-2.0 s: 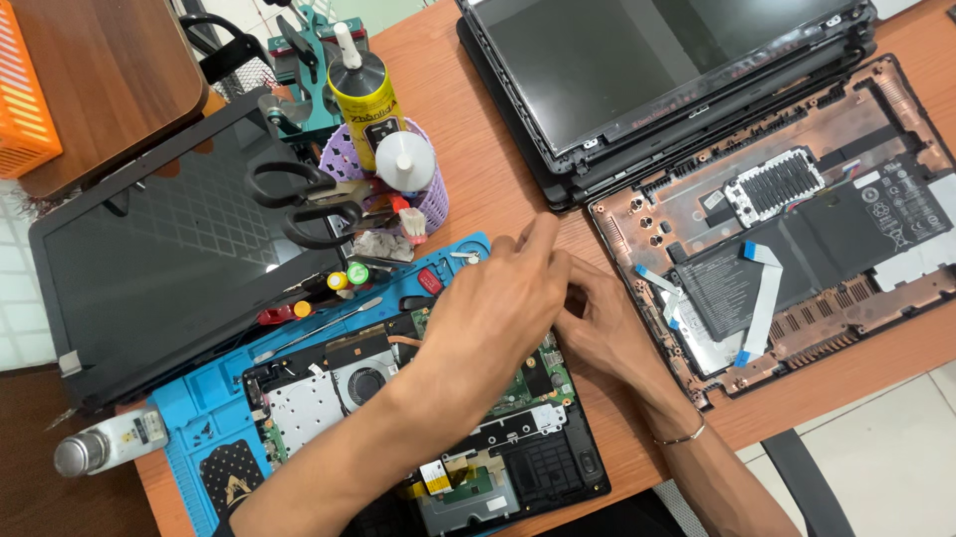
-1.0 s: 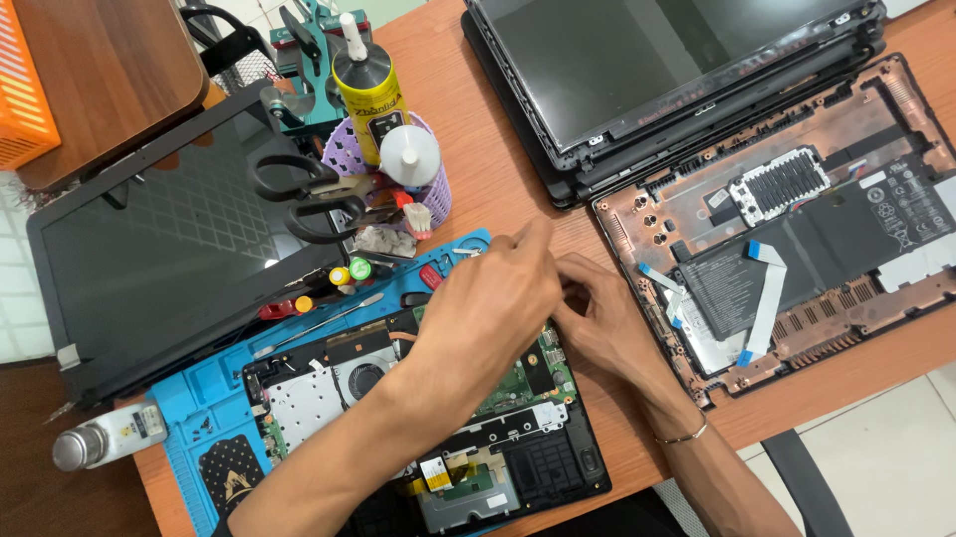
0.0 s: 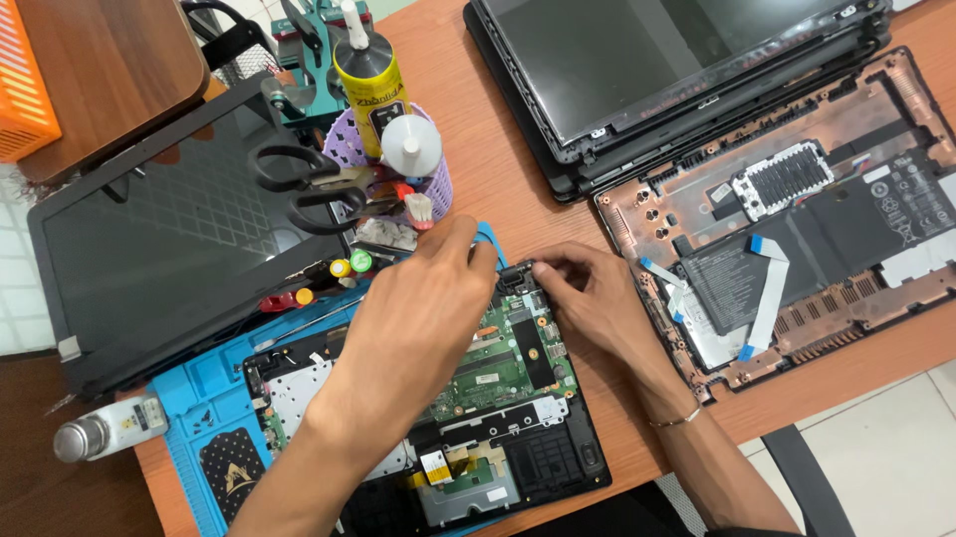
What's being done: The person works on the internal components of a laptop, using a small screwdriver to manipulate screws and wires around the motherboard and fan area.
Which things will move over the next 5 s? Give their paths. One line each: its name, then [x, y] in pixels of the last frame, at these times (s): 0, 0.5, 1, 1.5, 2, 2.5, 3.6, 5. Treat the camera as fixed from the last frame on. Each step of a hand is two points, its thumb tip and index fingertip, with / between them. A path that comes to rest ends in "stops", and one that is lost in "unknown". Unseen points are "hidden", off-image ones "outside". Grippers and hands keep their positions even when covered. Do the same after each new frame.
left hand: [454, 290]/[464, 274] [475, 302]/[487, 284] [486, 303]/[500, 282] [519, 301]/[518, 293] [503, 301]/[515, 275] [513, 304]/[515, 287] [522, 291]/[519, 273] [548, 283]/[509, 283]
right hand: [539, 271]/[536, 263] [537, 275]/[536, 262] [543, 290]/[534, 267] [548, 287]/[533, 264] [543, 289]/[540, 277] [549, 290]/[537, 265] [544, 294]/[534, 270] [544, 285]/[534, 265]

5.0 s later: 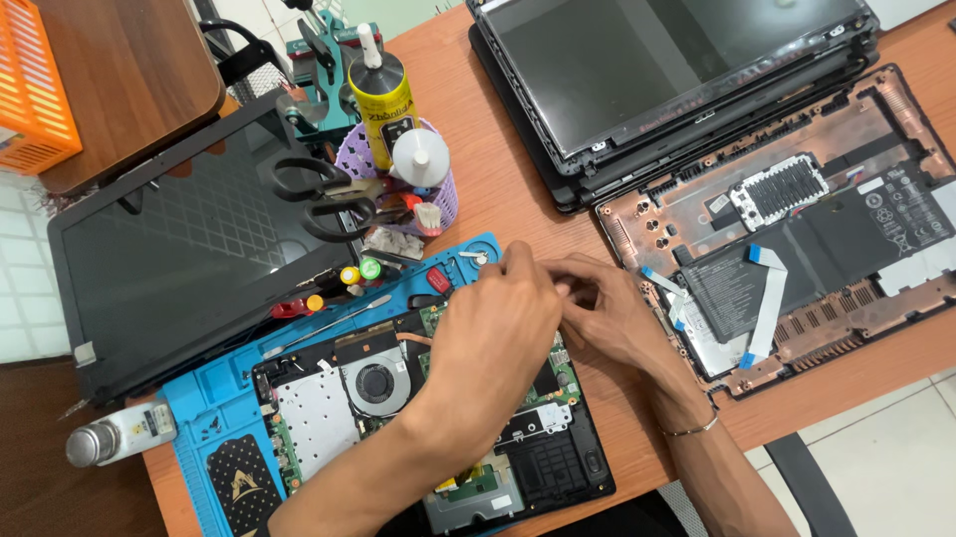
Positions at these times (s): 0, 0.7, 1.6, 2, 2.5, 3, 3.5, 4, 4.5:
small lime-green screwdriver: hidden hidden hidden hidden hidden [306, 412] [147, 474] [111, 488] [97, 513]
left hand: [552, 291]/[515, 291] [518, 329]/[533, 292] [519, 309]/[518, 296] [510, 323]/[518, 295] [475, 328]/[478, 313] [313, 422]/[289, 430] [136, 484]/[135, 477] [99, 499]/[102, 494] [89, 524]/[91, 515]
right hand: [548, 295]/[538, 275] [550, 298]/[541, 284] [546, 295]/[540, 276] [548, 297]/[542, 286] [545, 299]/[535, 266] [425, 372]/[413, 334] [261, 436]/[249, 403] [204, 431]/[206, 416] [221, 434]/[209, 425]

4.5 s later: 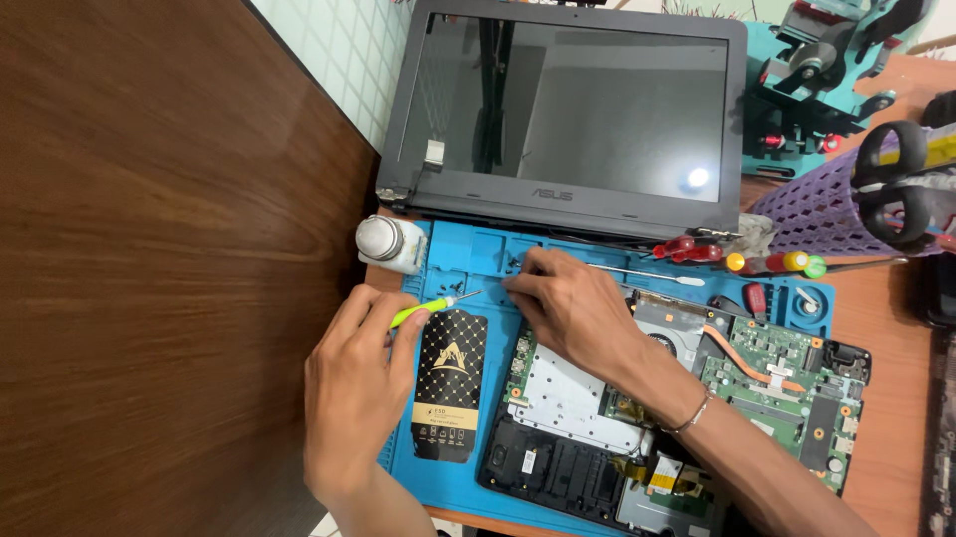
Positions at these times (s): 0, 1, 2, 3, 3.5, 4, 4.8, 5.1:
small lime-green screwdriver: [427, 307] [493, 386] [490, 348] [467, 333] [505, 377] [547, 406] [771, 443] [853, 434]
open laptop base with motherboard: [672, 425] [681, 429] [707, 439] stops
left hand: [422, 314]/[416, 304] [470, 401]/[487, 427] [478, 363]/[477, 349] [467, 332]/[460, 328] [491, 376]/[489, 372] [541, 399]/[535, 397] [777, 460]/[767, 441] [870, 453]/[843, 425]
right hand: [517, 301]/[507, 285] [587, 329]/[597, 285] [603, 336]/[609, 298] [589, 339]/[597, 293] [597, 371]/[595, 335] [637, 395]/[630, 378] [765, 430]/[764, 409] [841, 444]/[867, 389]

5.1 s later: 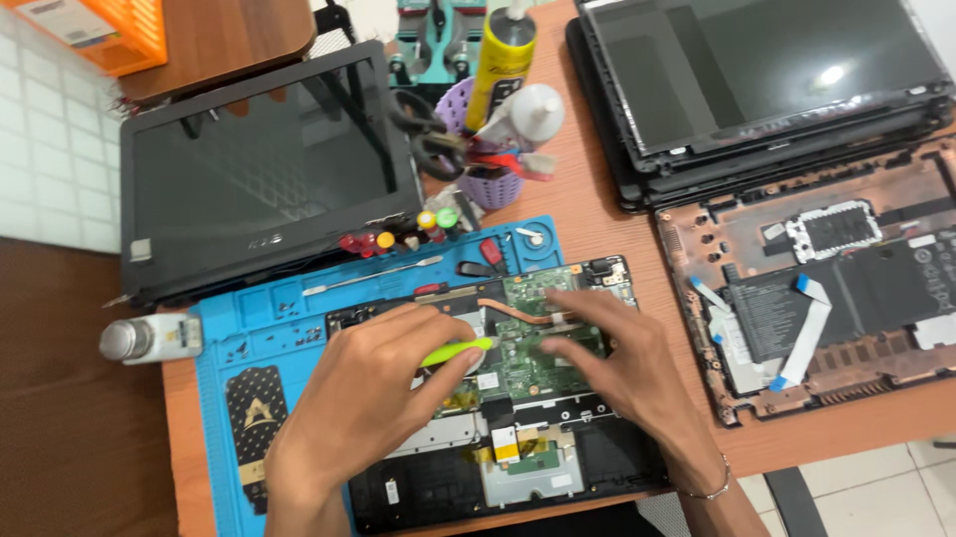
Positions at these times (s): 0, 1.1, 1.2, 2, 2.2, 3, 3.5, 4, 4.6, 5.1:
small lime-green screwdriver: [463, 349] [638, 259] [642, 259] hidden hidden hidden hidden hidden hidden hidden
left hand: [474, 359]/[460, 344] [638, 268]/[620, 262] [641, 268]/[623, 262] [619, 274]/[647, 262] [627, 274]/[653, 261] [629, 267]/[636, 252] [638, 275]/[667, 255] [639, 279]/[661, 258] [623, 284]/[632, 260] [633, 289]/[652, 265]
right hand: [546, 351]/[548, 297] [628, 294]/[641, 252] [628, 293]/[640, 251] [625, 293]/[636, 255] [626, 290]/[634, 256] [632, 292]/[636, 256] [633, 291]/[635, 268] [639, 292]/[637, 266] stops

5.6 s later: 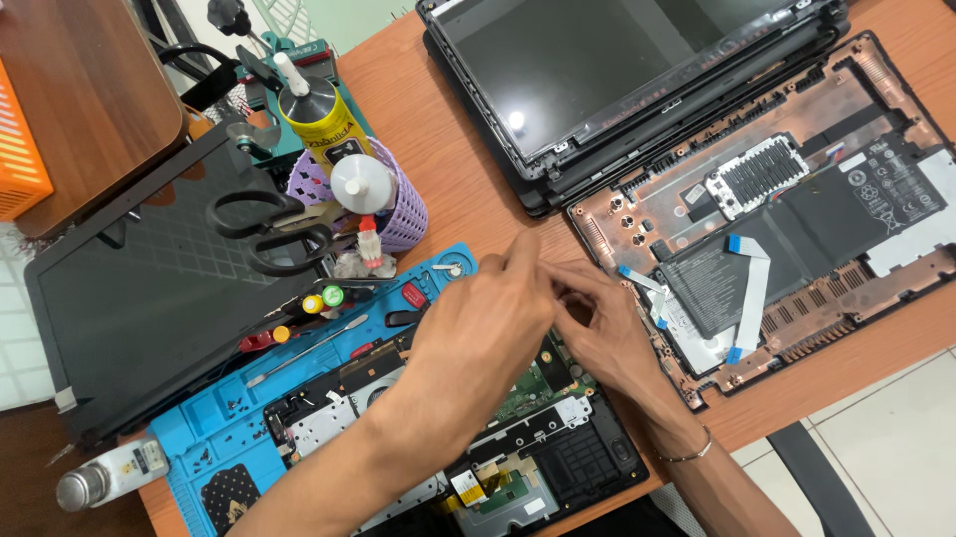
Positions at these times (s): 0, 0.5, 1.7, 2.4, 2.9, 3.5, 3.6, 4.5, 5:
left hand: [508, 317]/[507, 290] [512, 310]/[515, 285] [502, 299]/[499, 279] [522, 318]/[530, 287] [515, 312]/[516, 288] [503, 310]/[502, 289] [510, 312]/[515, 285] [512, 318]/[518, 286] [512, 318]/[524, 287]
right hand: [546, 302]/[535, 265] [544, 304]/[535, 270] [541, 305]/[533, 271] [545, 315]/[539, 287] [544, 311]/[536, 279] [543, 306]/[535, 268] [542, 307]/[535, 277] [541, 310]/[535, 282] [543, 309]/[539, 284]

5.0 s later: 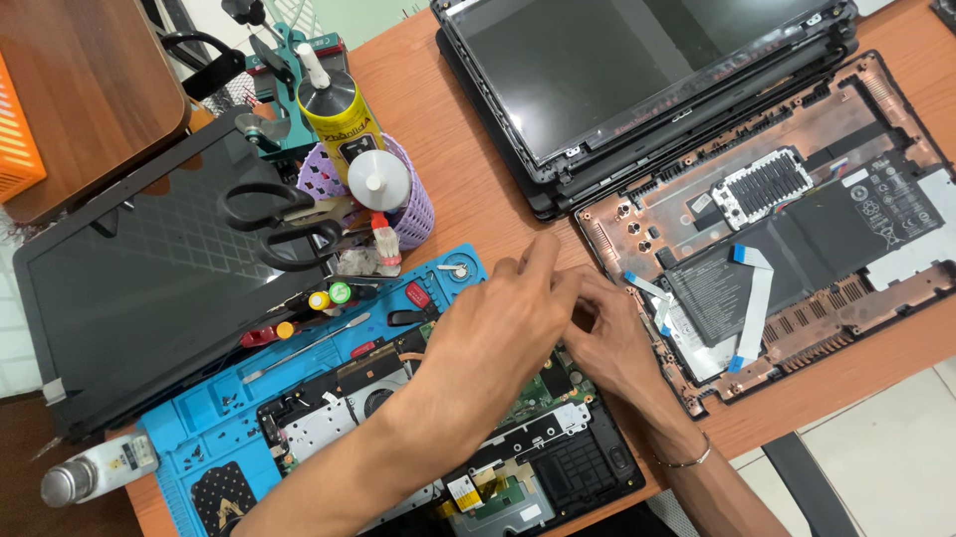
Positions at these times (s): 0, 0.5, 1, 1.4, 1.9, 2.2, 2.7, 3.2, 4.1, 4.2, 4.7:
small lime-green screwdriver: hidden hidden hidden hidden [405, 354] [275, 450] [131, 508] [138, 510] [187, 474] [179, 476] hidden
left hand: [522, 322]/[534, 291] [502, 316]/[506, 289] [510, 320]/[513, 302] [517, 317]/[530, 293] [406, 367]/[381, 371] [283, 460]/[278, 441] [108, 515]/[120, 507] [107, 514]/[134, 498] [175, 476]/[181, 469] [172, 477]/[176, 470] [166, 464]/[158, 459]
right hand: [548, 313]/[544, 289] [550, 309]/[541, 273] [548, 312]/[542, 275] [548, 311]/[543, 289] [531, 319]/[537, 267] [454, 368]/[448, 311] [322, 458]/[303, 407] [298, 463]/[277, 418] [301, 453]/[284, 422] [299, 454]/[280, 423] [327, 450]/[275, 430]

